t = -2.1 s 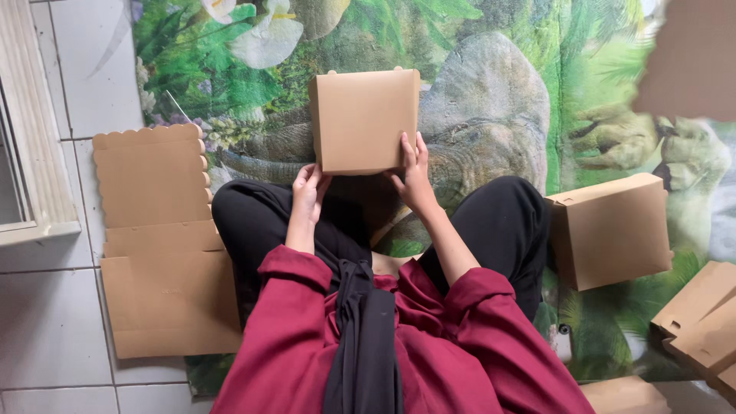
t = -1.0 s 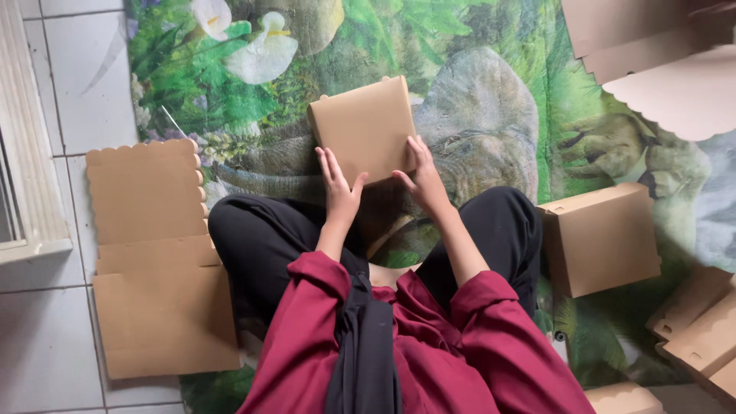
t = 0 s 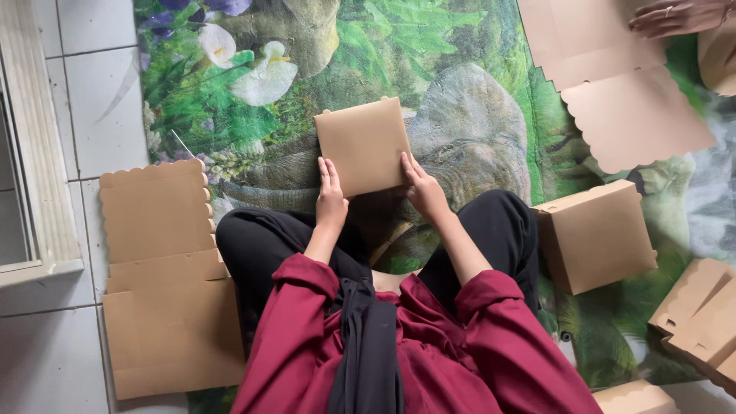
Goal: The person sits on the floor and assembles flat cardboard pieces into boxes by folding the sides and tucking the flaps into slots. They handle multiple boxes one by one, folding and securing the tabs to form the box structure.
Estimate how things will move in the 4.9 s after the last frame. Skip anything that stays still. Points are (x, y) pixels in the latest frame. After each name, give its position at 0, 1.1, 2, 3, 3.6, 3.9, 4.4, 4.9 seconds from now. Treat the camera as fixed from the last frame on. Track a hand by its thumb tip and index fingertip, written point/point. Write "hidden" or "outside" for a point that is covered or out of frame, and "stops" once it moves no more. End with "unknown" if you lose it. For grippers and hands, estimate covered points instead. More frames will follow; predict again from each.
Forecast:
assembled brown cardboard box: (363, 147) (364, 145) (455, 176) (629, 244) (615, 249) stops
flat scalloped cardboard box blank: (166, 274) (166, 274) (166, 274) (166, 274) (166, 274) (166, 274) (166, 274) (109, 316)
left hand: (340, 203)/(329, 162) (347, 200)/(323, 173) (330, 194)/(336, 191) (337, 198)/(342, 196) (310, 217)/(311, 209) (229, 266)/(228, 254) (208, 395)/(197, 396) (178, 398)/(164, 412)
right hand: (400, 192)/(401, 155) (421, 177)/(432, 161) (516, 228)/(528, 223) (634, 305)/(617, 308) (582, 256)/(606, 251) (358, 271)/(351, 267) (357, 245)/(350, 243) (356, 242)/(350, 240)

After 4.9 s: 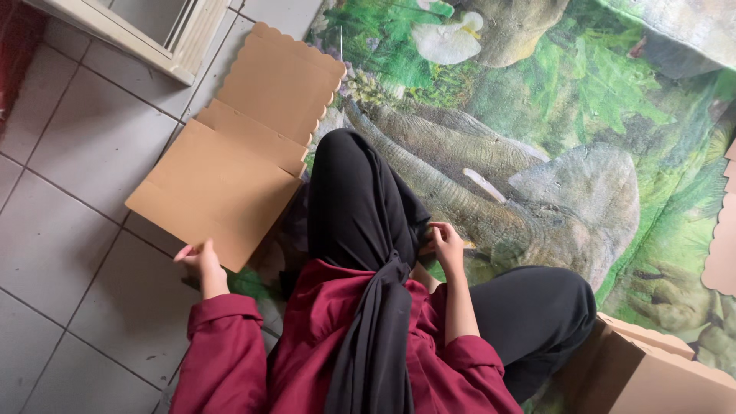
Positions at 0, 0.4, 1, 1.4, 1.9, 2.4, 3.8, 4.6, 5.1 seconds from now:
flat scalloped cardboard box blank: (244, 145) (270, 141) outside (482, 107) (490, 128) (509, 129) (533, 140) (525, 139) (515, 140)
left hand: (210, 245)/(192, 248) (192, 209)/(180, 208) (378, 98)/(354, 95) (459, 213)/(460, 208) (443, 240)/(452, 241) (388, 185)/(397, 177) (401, 191)/(412, 188) (405, 191)/(413, 188) (407, 193)/(412, 193)
right hand: (434, 230)/(430, 224) (435, 228)/(432, 224) (462, 233)/(458, 226) (523, 248)/(515, 238) (482, 228)/(485, 233) (501, 236)/(503, 239) (420, 233)/(437, 204) (465, 234)/(465, 219) (508, 242)/(552, 244)

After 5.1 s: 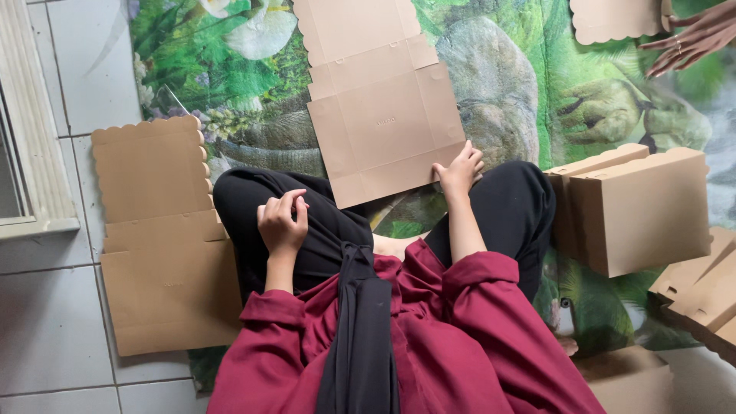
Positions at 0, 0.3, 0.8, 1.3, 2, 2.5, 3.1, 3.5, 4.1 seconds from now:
flat scalloped cardboard box blank: (375, 78) (370, 76) (365, 73) (365, 73) (360, 69) stops
right hand: (435, 167)/(469, 143) (435, 159)/(457, 151) (433, 155)/(441, 146) (429, 157)/(435, 144) (428, 150)/(431, 146) (440, 151)/(433, 140) (413, 165)/(424, 164) (411, 164)/(415, 153) (363, 187)/(384, 147)

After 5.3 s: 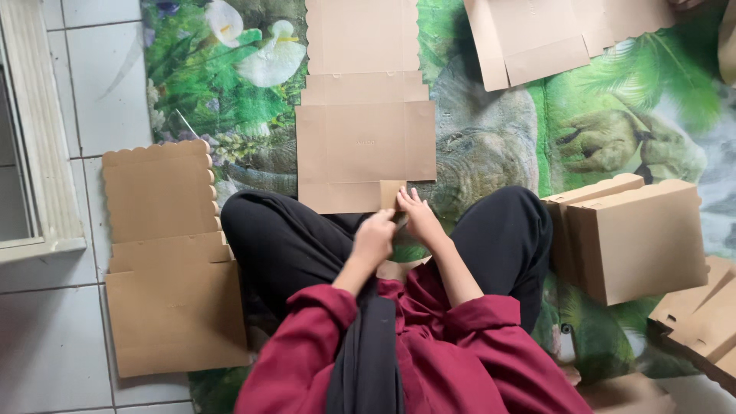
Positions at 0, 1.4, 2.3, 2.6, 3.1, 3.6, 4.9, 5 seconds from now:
flat scalloped cardboard box blank: (365, 98) (364, 95) (363, 96) (345, 94) (336, 117) (335, 117) stops
left hand: (388, 231)/(392, 228) (398, 222)/(399, 219) (313, 190)/(298, 178) (324, 192)/(303, 181) (377, 221)/(376, 223) (368, 213)/(369, 214) (366, 218)/(364, 220) (366, 218)/(364, 219)
right hand: (416, 221)/(397, 194) (406, 207)/(401, 180) (397, 216)/(413, 194) (419, 193)/(424, 183) (409, 241)/(395, 206) (388, 224)/(380, 211) (390, 231)/(376, 227) (389, 232)/(375, 228)

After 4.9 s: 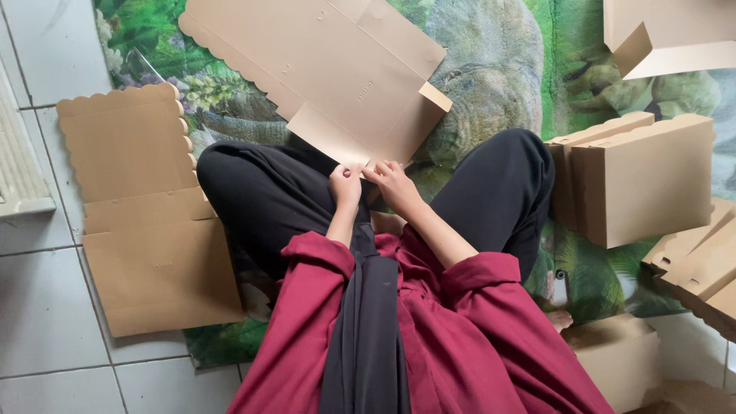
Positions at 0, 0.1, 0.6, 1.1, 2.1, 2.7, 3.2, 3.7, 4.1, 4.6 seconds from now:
left hand: (357, 167)/(354, 169) (356, 167)/(354, 169) (356, 167)/(350, 165) (356, 167)/(349, 167) (358, 170)/(350, 168) (358, 165)/(350, 164) (354, 164)/(347, 167) (367, 181)/(356, 184) (382, 170)/(390, 152) (385, 169)/(391, 152)
right hand: (382, 180)/(367, 176) (381, 181)/(366, 177) (380, 180)/(366, 177) (377, 183)/(365, 182) (384, 183)/(372, 161) (376, 180)/(371, 160) (401, 151)/(397, 143) (397, 138)/(406, 136) (397, 139)/(407, 138) (408, 173)/(398, 163)

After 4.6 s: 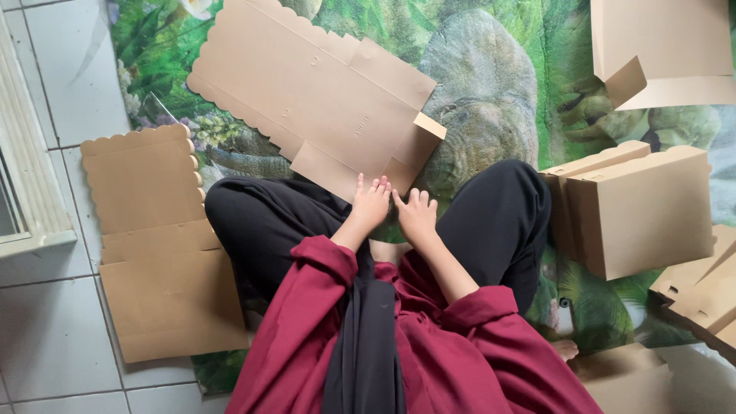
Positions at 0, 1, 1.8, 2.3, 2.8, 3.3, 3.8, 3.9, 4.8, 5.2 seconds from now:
flat scalloped cardboard box blank: (312, 92) (309, 93) (349, 91) (372, 78) stops
left hand: (384, 200)/(389, 183) (390, 197)/(388, 183) (344, 204)/(343, 188) (373, 181)/(376, 165) (366, 188)/(371, 175) (363, 152)/(361, 148) (384, 187)/(386, 154) (385, 188)/(387, 154) (379, 189)/(366, 154) (366, 188)/(351, 156)
right hand: (404, 205)/(394, 195) (417, 198)/(406, 193) (481, 137)/(475, 129) (460, 166)/(458, 161) (409, 180)/(400, 165) (411, 149)/(408, 143) (402, 153)/(410, 121) (412, 158)/(404, 127) (402, 180)/(397, 149) (426, 183)/(423, 149)

